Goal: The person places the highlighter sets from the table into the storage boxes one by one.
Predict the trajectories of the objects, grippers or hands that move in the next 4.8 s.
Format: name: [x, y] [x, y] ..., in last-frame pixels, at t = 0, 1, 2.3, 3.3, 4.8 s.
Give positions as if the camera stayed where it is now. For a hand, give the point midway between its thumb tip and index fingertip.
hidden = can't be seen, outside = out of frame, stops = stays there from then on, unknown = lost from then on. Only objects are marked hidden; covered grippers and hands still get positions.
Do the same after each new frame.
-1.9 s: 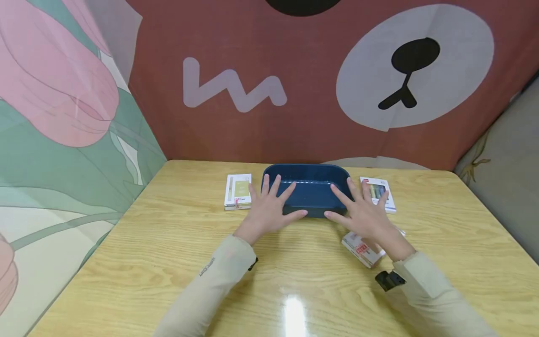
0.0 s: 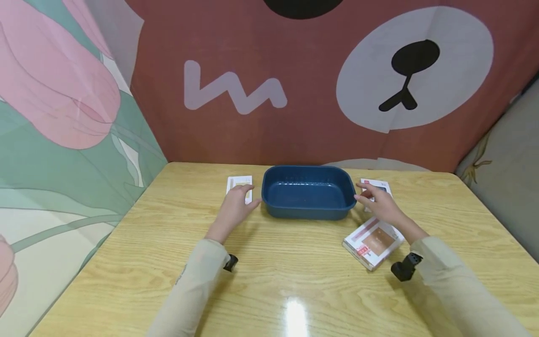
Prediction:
left hand: [259, 194] [247, 191] [243, 197] [241, 196] [234, 191]

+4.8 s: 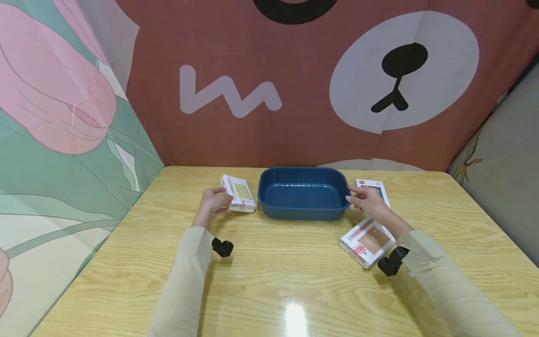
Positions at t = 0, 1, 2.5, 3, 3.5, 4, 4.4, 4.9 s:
white highlighter box with yellow panel: [239, 193] [237, 178] [271, 183] [274, 186] [276, 187] [279, 188] stops
left hand: [230, 193] [227, 178] [264, 183] [269, 186] [273, 187] [274, 194] [272, 195] [268, 196]

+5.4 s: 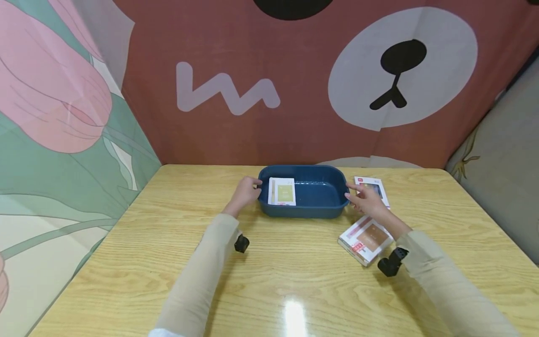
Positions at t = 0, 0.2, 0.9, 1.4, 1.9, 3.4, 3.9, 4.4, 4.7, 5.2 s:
white highlighter box with orange panel: [367, 239] [367, 239] [367, 239] [367, 239] [367, 239] [363, 234] [367, 226] [367, 222] [371, 220] [375, 208]
right hand: [349, 189] [349, 191] [356, 204] [366, 218] [376, 226] [371, 231] [380, 225] [383, 218] [387, 214] [392, 203]

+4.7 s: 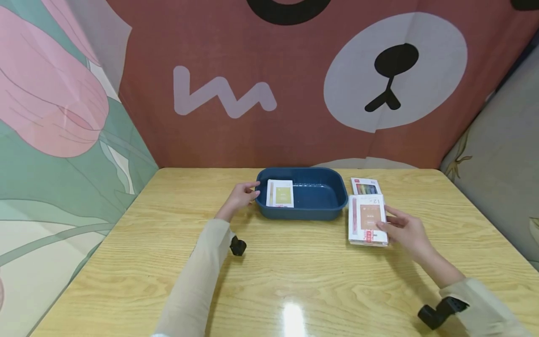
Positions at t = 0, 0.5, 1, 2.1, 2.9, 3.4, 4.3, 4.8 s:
white highlighter box with orange panel: [368, 220] [372, 208] [368, 202] [343, 189] [326, 184] [323, 186] [319, 190] [320, 193]
right hand: [383, 214] [388, 203] [386, 198] [361, 184] [340, 179] [334, 181] [331, 186] [334, 190]

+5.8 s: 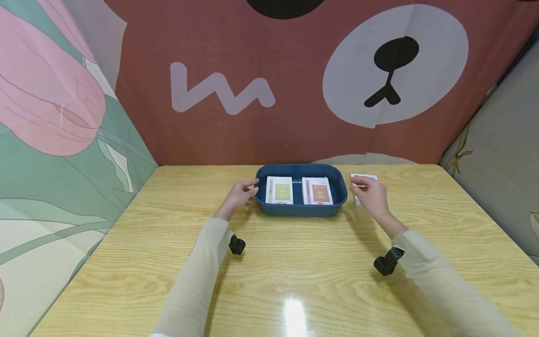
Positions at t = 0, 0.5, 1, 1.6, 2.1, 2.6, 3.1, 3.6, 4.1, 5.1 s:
right hand: [354, 183] [369, 187] [371, 189] [365, 195] [366, 199] [366, 205] [365, 204] [367, 195] [380, 192] [385, 195]

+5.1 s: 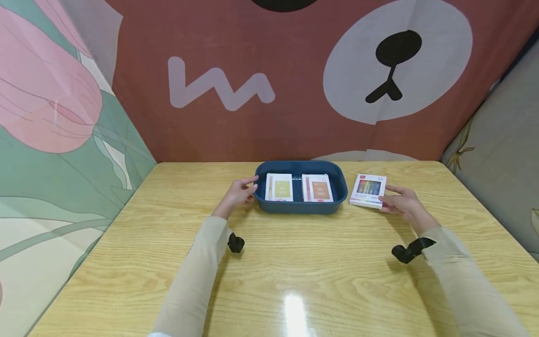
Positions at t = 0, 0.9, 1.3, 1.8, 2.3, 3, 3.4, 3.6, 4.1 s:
white box of multicolored highlighters: [368, 191] [368, 180] [367, 178] [362, 174] [348, 176] [330, 180] [326, 182] [324, 182] [321, 183]
right hand: [386, 192] [387, 183] [386, 180] [381, 176] [368, 177] [348, 180] [340, 182] [338, 182] [336, 184]

